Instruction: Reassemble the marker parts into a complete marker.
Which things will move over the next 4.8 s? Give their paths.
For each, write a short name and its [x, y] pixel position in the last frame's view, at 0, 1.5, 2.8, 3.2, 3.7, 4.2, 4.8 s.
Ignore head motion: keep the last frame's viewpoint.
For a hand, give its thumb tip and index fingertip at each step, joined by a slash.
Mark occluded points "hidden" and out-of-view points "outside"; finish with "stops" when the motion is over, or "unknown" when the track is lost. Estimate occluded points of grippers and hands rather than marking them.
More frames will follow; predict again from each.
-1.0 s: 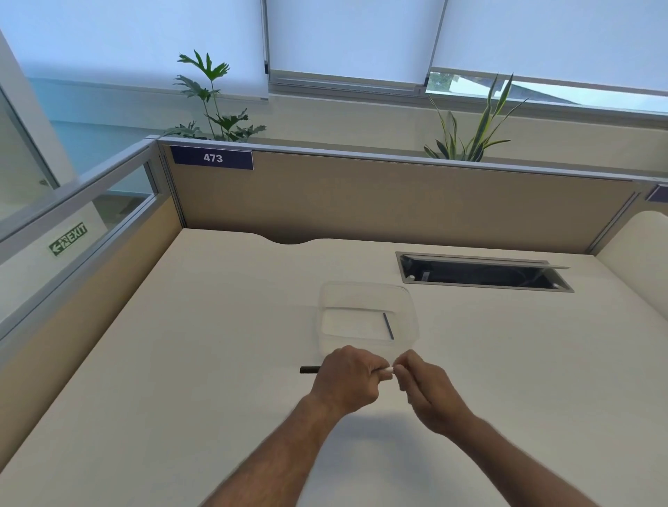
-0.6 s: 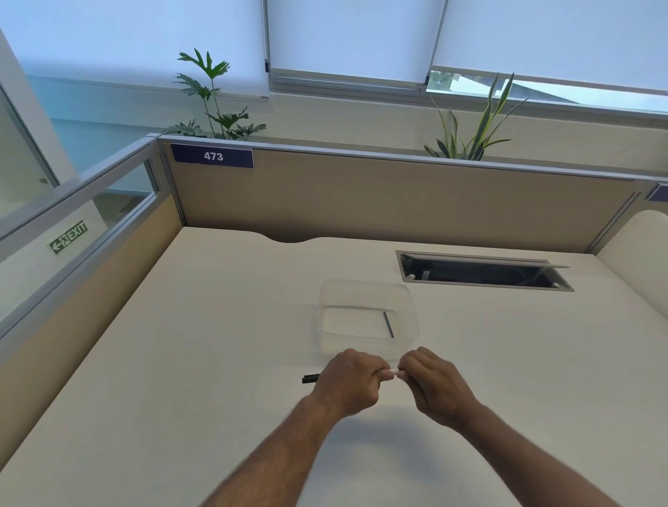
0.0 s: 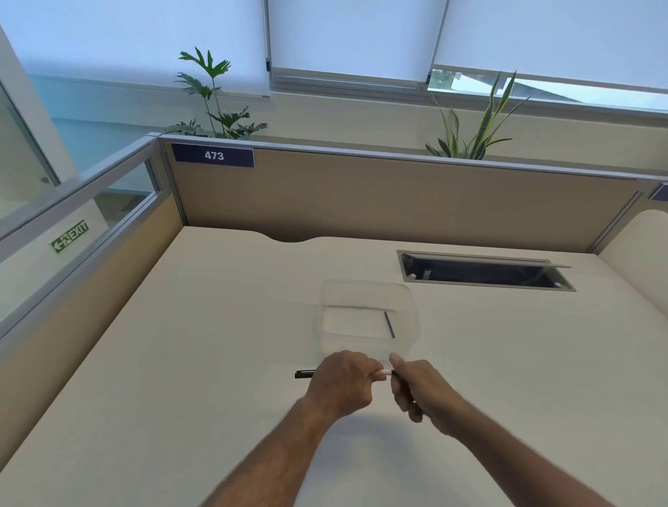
white marker with black cap: [351, 373] [352, 377] [354, 368] [372, 364] [383, 364] [419, 356] [418, 360]
left hand: [379, 368]/[369, 379] [385, 371]/[374, 383] [391, 378]/[387, 369] [391, 358]/[382, 358] [391, 388]/[362, 355] [368, 417]/[322, 366] [369, 418]/[323, 370]
right hand: [393, 355]/[398, 389] [396, 361]/[397, 391] [399, 361]/[409, 388] [385, 354]/[382, 354] [393, 342]/[393, 341] [436, 317]/[416, 323] [432, 312]/[433, 350]

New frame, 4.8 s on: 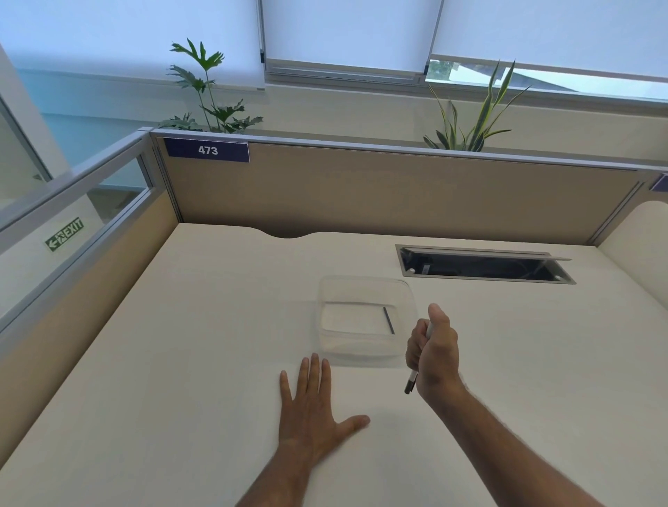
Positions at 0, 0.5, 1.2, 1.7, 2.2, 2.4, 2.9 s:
white marker with black cap: [419, 358] [421, 362] [416, 370] [407, 397] [405, 398] [400, 402] [397, 403]
right hand: [432, 309]/[434, 347] [434, 311]/[436, 350] [420, 341]/[414, 344] [418, 414]/[425, 418] [410, 419]/[413, 428] [399, 421]/[405, 433] [394, 423]/[404, 438]

